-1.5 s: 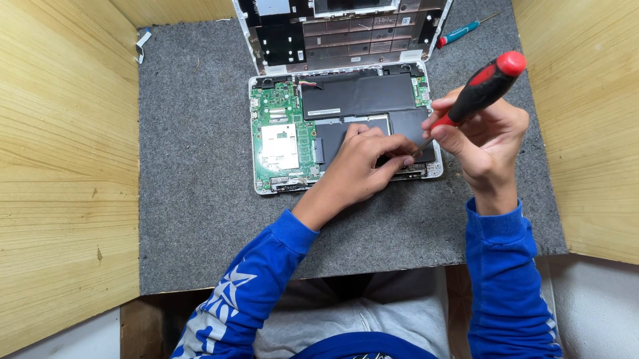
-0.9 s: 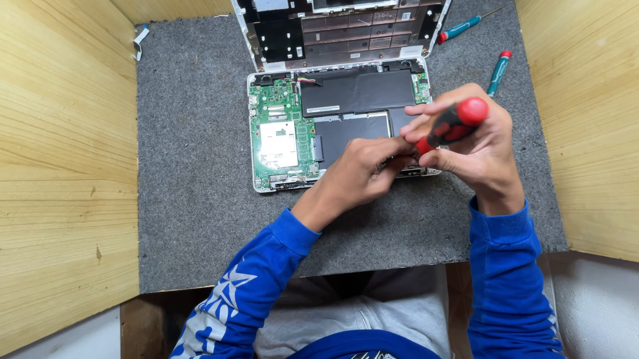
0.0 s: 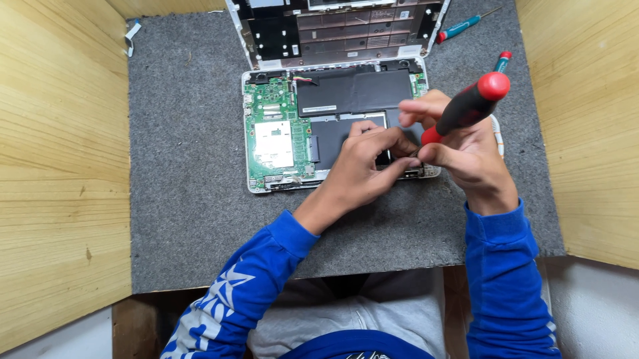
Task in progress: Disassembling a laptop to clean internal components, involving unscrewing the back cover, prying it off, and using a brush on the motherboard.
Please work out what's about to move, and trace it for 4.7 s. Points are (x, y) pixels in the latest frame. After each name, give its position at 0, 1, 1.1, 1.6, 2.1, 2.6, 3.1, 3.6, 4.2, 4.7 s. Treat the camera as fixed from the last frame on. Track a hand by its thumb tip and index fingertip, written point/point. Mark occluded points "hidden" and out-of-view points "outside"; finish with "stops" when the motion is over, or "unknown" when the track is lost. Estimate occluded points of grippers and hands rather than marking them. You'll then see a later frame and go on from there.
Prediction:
large red and black screwdriver: (439, 131) (452, 127) (451, 124) (453, 120) (472, 122) (490, 113) (464, 115) (466, 114) (471, 114) (499, 116)
left hand: (419, 163)/(416, 154) (414, 162)/(418, 155) (417, 164)/(417, 155) (414, 164)/(416, 152) (417, 166)/(417, 155) (378, 159)/(392, 160) (380, 166)/(384, 165) (383, 172)/(387, 165) (390, 174)/(393, 172) (369, 153)/(368, 152)
right hand: (420, 157)/(408, 104) (431, 149)/(416, 118) (427, 145)/(415, 118) (426, 143)/(418, 99) (425, 124)/(431, 84) (533, 69)/(468, 84) (492, 82)/(445, 112) (491, 80)/(448, 112) (503, 81)/(456, 109) (532, 80)/(481, 105)

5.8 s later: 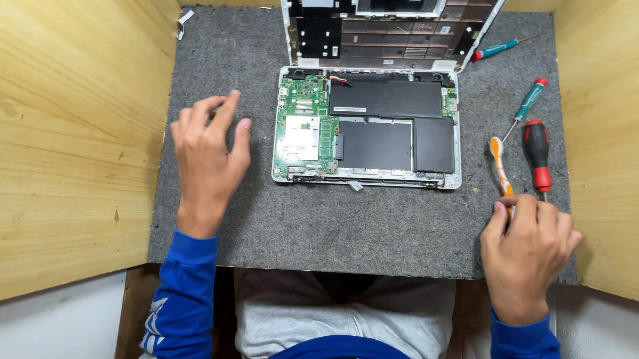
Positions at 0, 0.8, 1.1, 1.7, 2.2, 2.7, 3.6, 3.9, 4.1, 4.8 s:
large red and black screwdriver: (541, 176) (541, 176) (541, 176) (541, 176) (559, 156) (540, 63) (533, 69) stops
white and orange toothbrush: (506, 187) (440, 212) (408, 201) (451, 202) stops
left hand: (246, 121)/(236, 93) (358, 103)/(357, 80) (358, 101)/(359, 78) (370, 107)/(366, 83) (378, 121)/(379, 110) (473, 112)/(490, 94) (476, 109)/(494, 104) (477, 111)/(495, 106) (476, 111)/(494, 106) (475, 110)/(487, 112)
right hand: (500, 208)/(512, 207) (446, 229)/(446, 219) (413, 216)/(410, 207) (452, 207)/(449, 192) (549, 148)/(564, 137) (550, 33)/(605, 11) (545, 39)/(598, 20) (547, 43)/(599, 23) (547, 44)/(601, 26) (530, 48)/(601, 28)

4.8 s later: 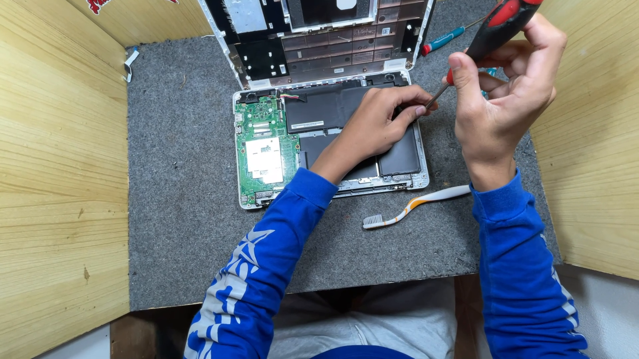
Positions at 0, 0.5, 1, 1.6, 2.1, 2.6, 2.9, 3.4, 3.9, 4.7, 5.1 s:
large red and black screwdriver: (460, 70) (448, 69) (422, 69) (444, 61) (459, 69) (455, 68) (467, 71) (524, 51) (506, 51) (460, 68) (442, 72)
left hand: (423, 110)/(435, 110) (425, 105)/(442, 91) (429, 106)/(404, 107) (430, 104)/(420, 105) (434, 112)/(428, 107) (436, 114)/(420, 109) (441, 117)/(441, 93) (426, 103)/(440, 88) (260, 81)/(266, 62) (181, 148)/(182, 129) (201, 108)/(202, 88)
right hand: (455, 46)/(515, 19) (438, 64)/(458, 30) (419, 72)/(445, 61) (416, 79)/(429, 42) (428, 72)/(439, 37) (430, 76)/(442, 45) (433, 78)/(444, 45) (478, 51)/(506, 17) (470, 46)/(481, 32) (433, 67)/(437, 63) (420, 70)/(418, 72)

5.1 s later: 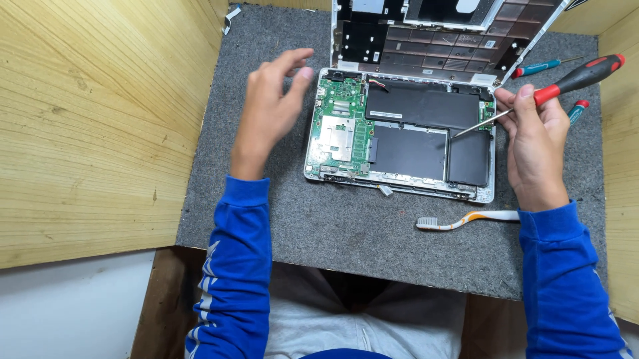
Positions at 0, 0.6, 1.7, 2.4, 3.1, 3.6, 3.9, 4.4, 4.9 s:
large red and black screwdriver: (547, 94) (562, 62) (501, 39) (498, 42) (478, 17) (475, 22) (492, 40) (484, 17) (479, 12)
left hand: (308, 71)/(310, 53) (352, 77)/(347, 55) (402, 96)/(399, 77) (451, 78)/(464, 72) (447, 75)/(448, 76) (462, 60)/(453, 60) (476, 72)/(460, 67) (470, 61)/(447, 61) (460, 57)/(469, 53)
right hand: (527, 86)/(518, 90) (530, 56)/(530, 73) (477, 35)/(482, 34) (472, 42)/(479, 41) (457, 17)/outside (463, 17)/outside (461, 12)/(483, 17) (460, 11)/outside (461, 15)/outside

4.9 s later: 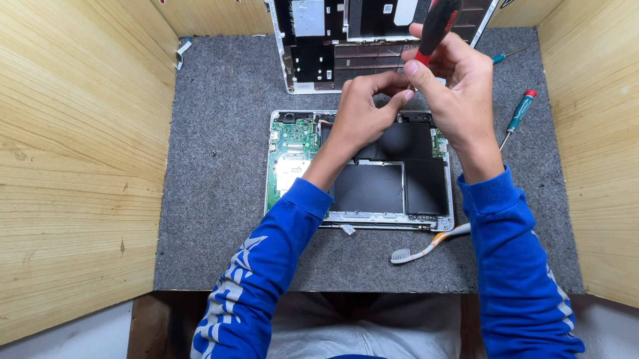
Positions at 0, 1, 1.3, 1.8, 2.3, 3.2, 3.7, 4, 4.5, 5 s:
large red and black screwdriver: (422, 58) (462, 39) (473, 34) (412, 73) (410, 75) (365, 66) (357, 66) (355, 68) (353, 69) (324, 55)
left hand: (410, 93)/(417, 86) (398, 108)/(404, 66) (382, 101)/(397, 71) (207, 151)/(210, 114) (309, 135)/(305, 103) (349, 164)/(361, 146) (351, 163)/(356, 146) (353, 162)/(355, 146) (352, 163)/(354, 147) (322, 96)/(327, 69)
right hand: (406, 62)/(413, 28) (447, 44)/(451, 28) (457, 38)/(460, 26) (408, 70)/(398, 74) (400, 76)/(398, 77) (353, 69)/(358, 57) (346, 70)/(349, 58) (345, 72)/(347, 59) (345, 74)/(346, 61) (321, 68)/(315, 58)

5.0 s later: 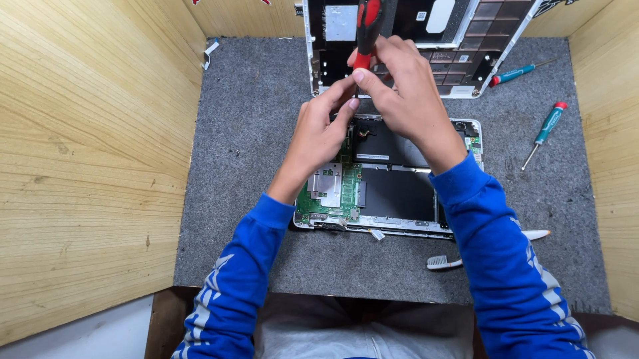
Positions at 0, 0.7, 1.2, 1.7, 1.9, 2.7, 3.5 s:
large red and black screwdriver: (362, 60) (369, 76) (369, 67) (375, 74) (373, 68) (404, 37) (571, 164)
left hand: (355, 101)/(361, 74) (368, 102)/(362, 102) (370, 100)/(364, 101) (369, 102)/(351, 109) (369, 101)/(364, 101) (344, 100)/(345, 111) (267, 140)/(254, 130)
right hand: (359, 72)/(352, 62) (361, 89)/(367, 24) (341, 70)/(351, 51) (345, 82)/(345, 55) (351, 84)/(357, 56) (379, 47)/(389, 39) (560, 174)/(586, 147)

